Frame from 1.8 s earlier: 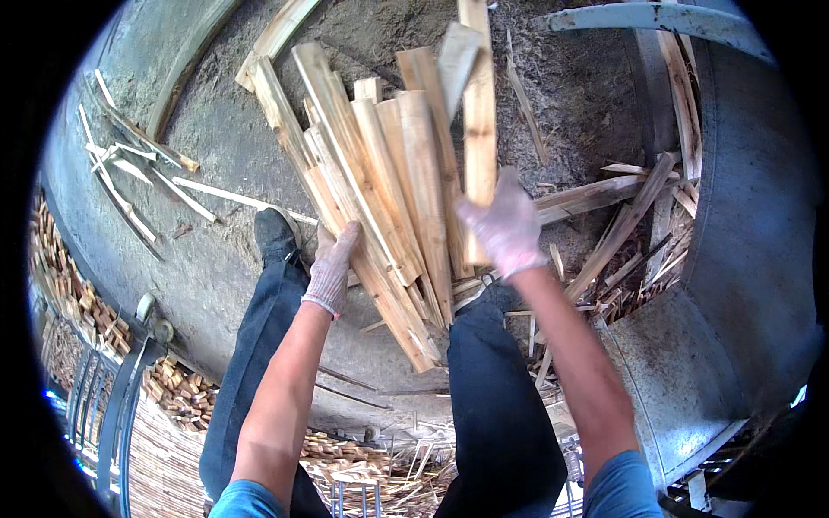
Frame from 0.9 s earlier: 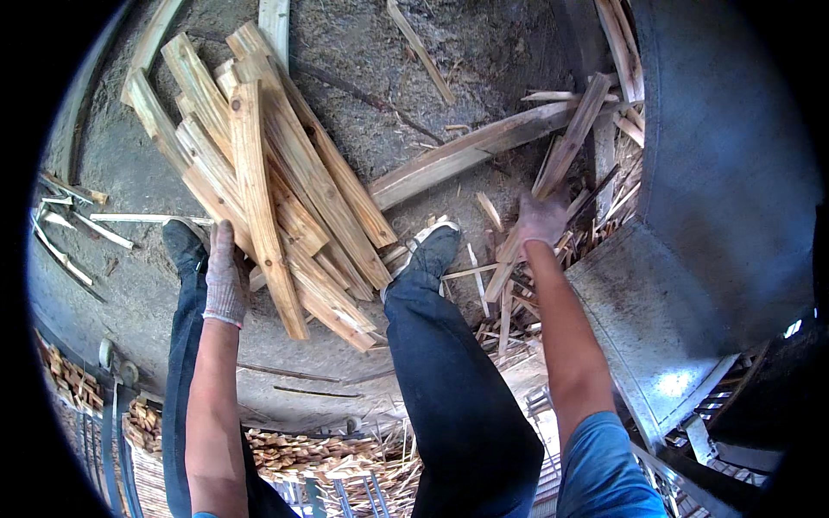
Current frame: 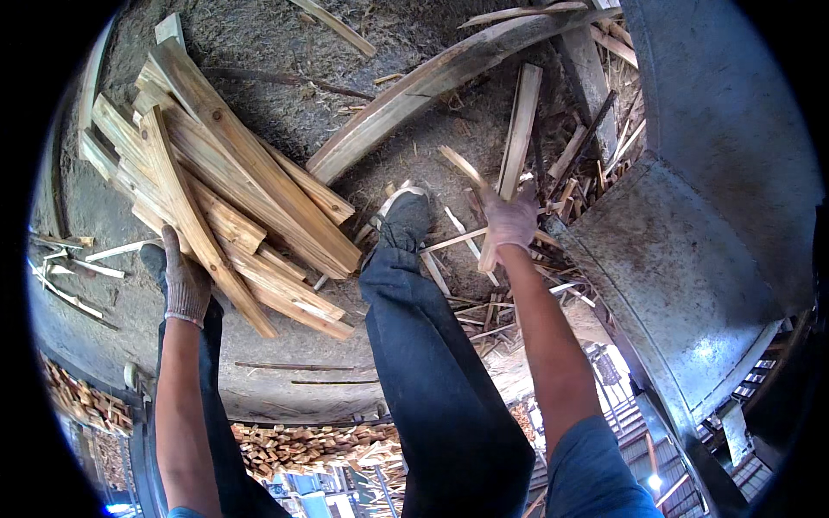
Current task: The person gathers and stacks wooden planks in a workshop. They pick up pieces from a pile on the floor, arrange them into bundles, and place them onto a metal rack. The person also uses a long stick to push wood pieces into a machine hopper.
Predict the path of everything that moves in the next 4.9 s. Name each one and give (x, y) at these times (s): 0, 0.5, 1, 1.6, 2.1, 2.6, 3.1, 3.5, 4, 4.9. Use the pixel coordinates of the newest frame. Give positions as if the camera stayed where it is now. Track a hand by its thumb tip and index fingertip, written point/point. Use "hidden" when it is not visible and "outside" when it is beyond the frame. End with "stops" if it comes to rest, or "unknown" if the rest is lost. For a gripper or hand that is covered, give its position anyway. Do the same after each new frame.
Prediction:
bundle of wooden planks: (223, 201) (227, 205) (230, 197) (206, 203) (205, 189) (181, 291) hidden outside outside (328, 476)
light knotty plank: (192, 227) (209, 225) (227, 217) (194, 227) (190, 212) (167, 342) hidden outside outside hidden
brown wooden plank: (246, 162) (247, 158) (195, 161) (118, 226) (95, 221) hidden hidden hidden hidden hidden
narrow pale plank: (513, 162) (501, 207) (266, 143) (183, 171) (170, 169) (83, 355) hidden hidden outside hidden
left hand: (163, 230)/(189, 221) (181, 230)/(206, 229) (185, 231)/(211, 220) (172, 247)/(202, 232) (166, 242)/(202, 217) (136, 396)/(127, 316) unknown
right hand: (483, 189)/(518, 188) (477, 238)/(497, 229) (321, 197)/(348, 161) (210, 228)/(255, 199) (216, 165)/(257, 170) (221, 318)/(220, 293) unknown

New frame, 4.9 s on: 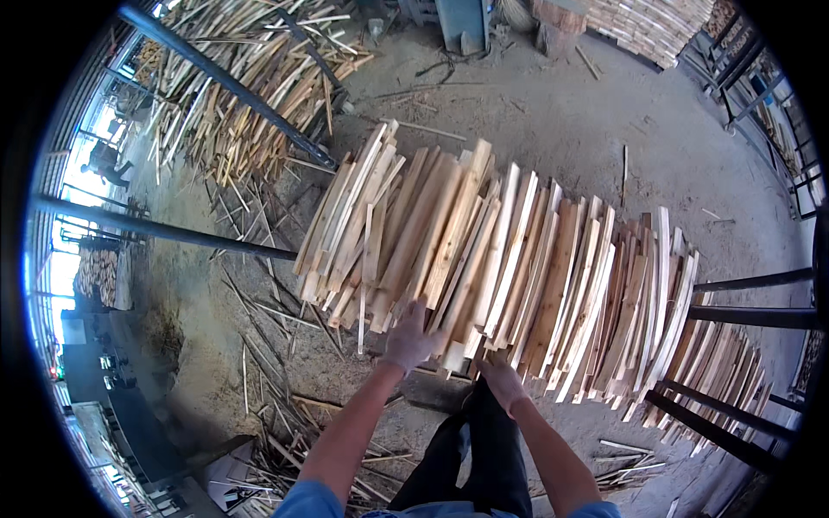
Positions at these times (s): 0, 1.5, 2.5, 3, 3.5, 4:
bundle of wooden planks: (437, 246) (384, 250) (384, 250) (384, 250) (384, 250) hidden
left hand: (450, 331)/(423, 293) (373, 270)/(365, 253) (454, 495)/(454, 494) (426, 499)/(430, 493) (373, 498)/(386, 495) (342, 480)/(354, 479)
right hand: (483, 363)/(489, 356) (370, 320)/(371, 317) (580, 390)/(578, 380) (380, 386)/(393, 385) (369, 361)/(382, 350) (261, 345)/(268, 342)

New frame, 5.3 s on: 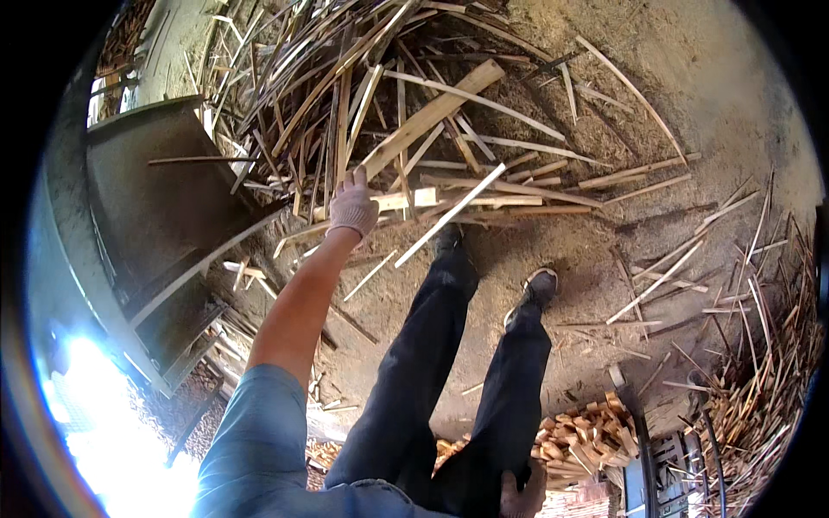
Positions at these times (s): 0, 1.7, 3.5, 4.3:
wide flat wooden board: (425, 119) (428, 143) stops
left hand: (372, 200)/(360, 167) (235, 459)/(215, 431) unknown
right hand: (508, 478)/(532, 464) (579, 402)/(595, 383) (593, 319)/(596, 298) unknown

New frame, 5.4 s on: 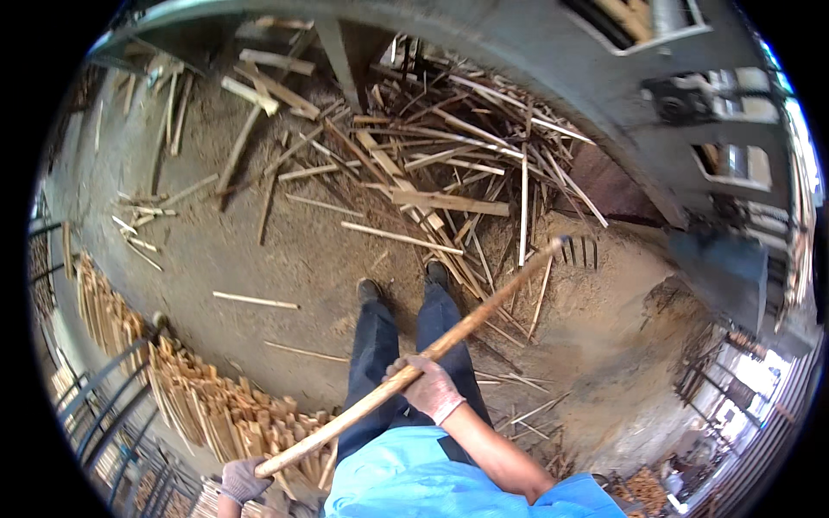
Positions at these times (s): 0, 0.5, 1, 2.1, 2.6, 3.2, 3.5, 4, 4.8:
long wooden-handled rake: (425, 359) (495, 180) (492, 201) (400, 348) (452, 257) (417, 317) (415, 303) (478, 391) outside
pile of thin wood scraps: (460, 136) (467, 123) (466, 138) (416, 237) (418, 221) (430, 233) (444, 220) stops
left hand: (275, 480)/(266, 464) (452, 278)/(438, 261) (481, 323)/(460, 301) (349, 487)/(338, 473) (423, 404)/(409, 395) (347, 466)/(338, 453) (339, 436)/(330, 423) (305, 420)/(299, 407) (555, 72)/(533, 61)
right hand: (413, 356)/(410, 357) (485, 146)/(484, 155) (479, 157)/(481, 170) (395, 357)/(399, 362) (447, 246)/(452, 249) (395, 337)/(402, 339) (397, 319)/(400, 320) (367, 410)/(362, 418) (462, 378)/(460, 350)

